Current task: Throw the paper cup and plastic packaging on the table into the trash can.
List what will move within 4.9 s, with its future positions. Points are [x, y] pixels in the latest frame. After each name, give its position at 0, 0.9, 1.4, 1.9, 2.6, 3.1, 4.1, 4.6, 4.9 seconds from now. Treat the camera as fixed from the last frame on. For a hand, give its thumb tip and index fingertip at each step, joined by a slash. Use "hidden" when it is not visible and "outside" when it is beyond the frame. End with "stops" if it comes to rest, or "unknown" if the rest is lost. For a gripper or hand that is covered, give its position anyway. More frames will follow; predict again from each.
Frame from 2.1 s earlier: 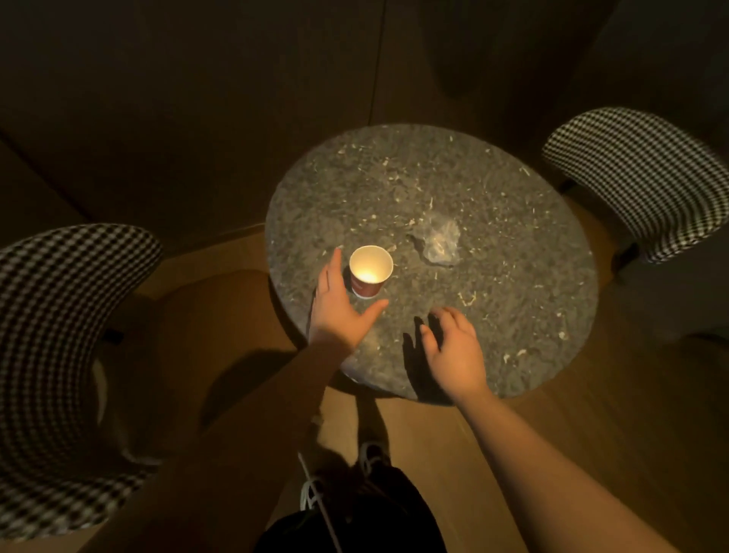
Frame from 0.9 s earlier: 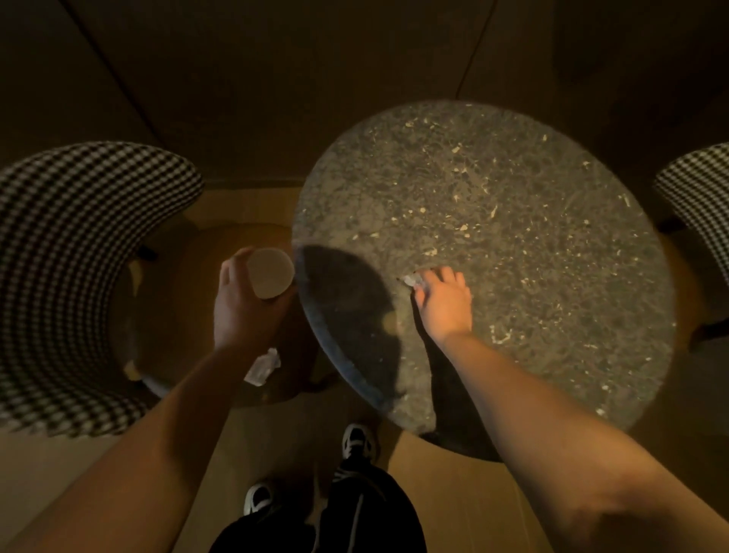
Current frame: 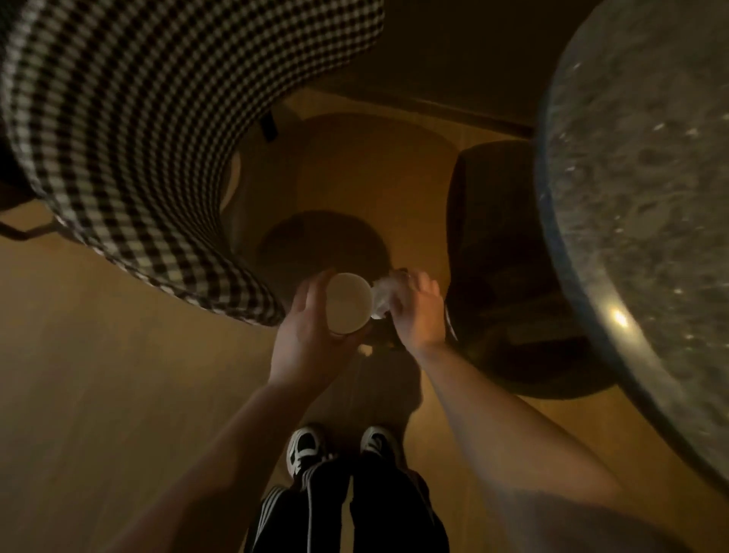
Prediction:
red paper cup: [346, 303] [240, 406] outside hidden hidden hidden hidden hidden hidden
clear crumpled plastic packaging: [386, 293] [343, 369] outside hidden hidden hidden hidden hidden hidden
left hand: [370, 326]/[335, 269] [293, 427]/[210, 351] outside unknown
right hand: [387, 297]/[391, 278] [349, 346]/[347, 319] outside outside unknown

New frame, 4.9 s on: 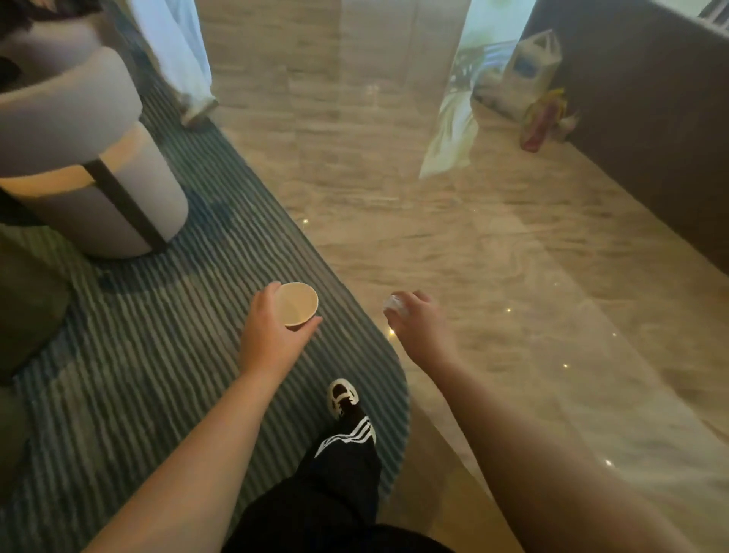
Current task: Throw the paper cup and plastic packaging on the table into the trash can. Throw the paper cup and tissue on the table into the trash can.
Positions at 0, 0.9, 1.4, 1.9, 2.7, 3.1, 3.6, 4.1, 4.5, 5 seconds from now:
red paper cup: [296, 306] [273, 61] [207, 24] outside [77, 25] [98, 79] [103, 85] [103, 85] hidden hidden
clear crumpled plastic packaging: [395, 304] [335, 37] outside outside outside [81, 42] [82, 62] [70, 18] hidden hidden
crumpled white wrapper: hidden hidden hidden hidden hidden hidden [83, 62] [72, 18] hidden hidden
left hand: [319, 317]/[280, 285] [296, 39]/[266, 28] outside outside outside [93, 49]/[76, 64] [85, 56]/[74, 67] [68, 15]/[57, 27] outside outside
right hand: [386, 309]/[389, 296] [334, 41]/[332, 41] outside/[257, 1] outside outside [79, 40]/[77, 45] [85, 62]/[70, 60] [67, 8]/[51, 9] outside outside

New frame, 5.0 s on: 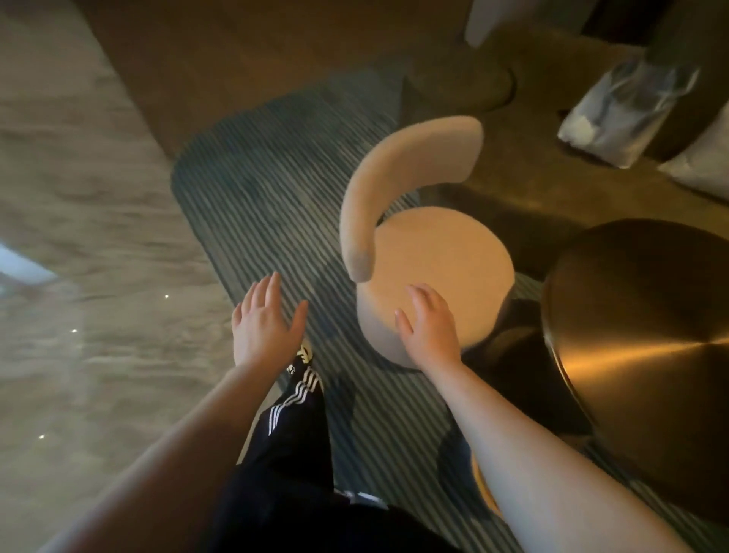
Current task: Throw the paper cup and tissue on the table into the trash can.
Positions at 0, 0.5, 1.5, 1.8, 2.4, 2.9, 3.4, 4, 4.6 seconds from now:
left hand: [304, 299]/[275, 273] [222, 104]/[205, 91] outside outside outside outside outside outside outside
right hand: [396, 310]/[405, 288] [308, 105]/[317, 99] outside outside outside outside outside outside outside

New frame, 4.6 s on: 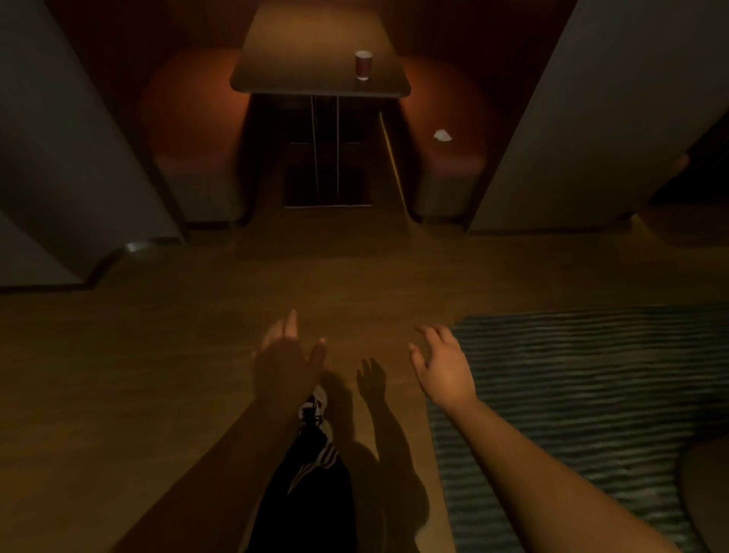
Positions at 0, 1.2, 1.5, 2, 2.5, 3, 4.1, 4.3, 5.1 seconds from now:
red paper cup: [363, 65] [363, 65] [363, 65] [372, 67] [417, 65] [434, 104] [453, 77] [465, 75] [510, 158]
white tissue: [442, 136] [442, 136] [442, 136] [442, 136] [442, 136] [441, 134] [470, 106] [488, 100] [488, 194]
left hand: [321, 339]/[292, 311] [355, 59]/[340, 49] [371, 47]/[353, 32] [378, 63]/[372, 52] [424, 65]/[420, 51] [444, 99]/[433, 91] [461, 74]/[454, 63] [472, 72]/[469, 62] [498, 152]/[529, 151]
right hand: [412, 345]/[417, 328] [389, 74]/[391, 73] [396, 65]/[399, 64] [405, 67]/[409, 67] [440, 96]/[443, 94] [444, 121]/[446, 119] [474, 83]/[475, 87] [490, 74]/[492, 80] [492, 157]/[491, 168]

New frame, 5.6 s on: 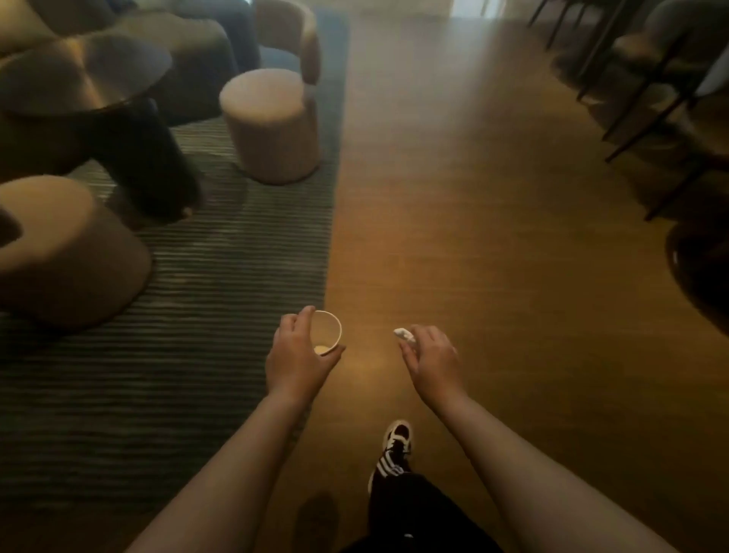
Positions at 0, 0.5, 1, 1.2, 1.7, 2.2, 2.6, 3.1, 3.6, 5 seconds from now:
red paper cup: [323, 332] [382, 175] [379, 53] [374, 36] outside outside outside outside outside outside
white tissue: [404, 335] [445, 188] [428, 68] [421, 49] [403, 7] outside outside outside outside outside
left hand: [343, 343]/[311, 305] [396, 184]/[374, 157] [389, 60]/[373, 40] [383, 41]/[369, 25] outside outside outside outside outside outside
right hand: [402, 339]/[405, 331] [446, 178]/[445, 179] [425, 55]/[426, 58] [418, 34]/[419, 38] outside outside outside outside outside outside

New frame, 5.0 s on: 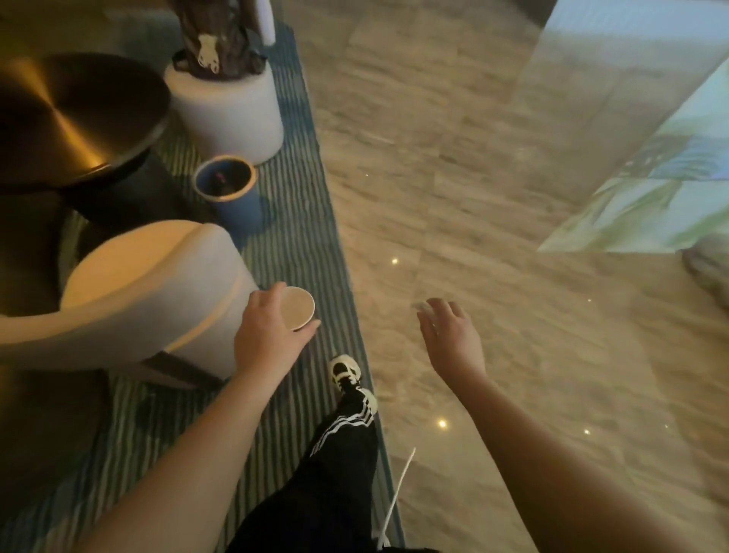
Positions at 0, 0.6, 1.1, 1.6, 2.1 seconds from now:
red paper cup: [295, 309] [245, 110] [211, 74] [205, 71] [218, 138]
white tissue: [424, 308] [321, 92] [232, 37] [205, 47] [210, 118]
left hand: [318, 320]/[287, 288] [264, 114]/[231, 98] [223, 70]/[195, 72] [211, 65]/[190, 75] [222, 130]/[207, 144]
right hand: [422, 313]/[425, 303] [317, 90]/[318, 92] [232, 36]/[232, 40] [205, 44]/[203, 51] [209, 116]/[207, 120]

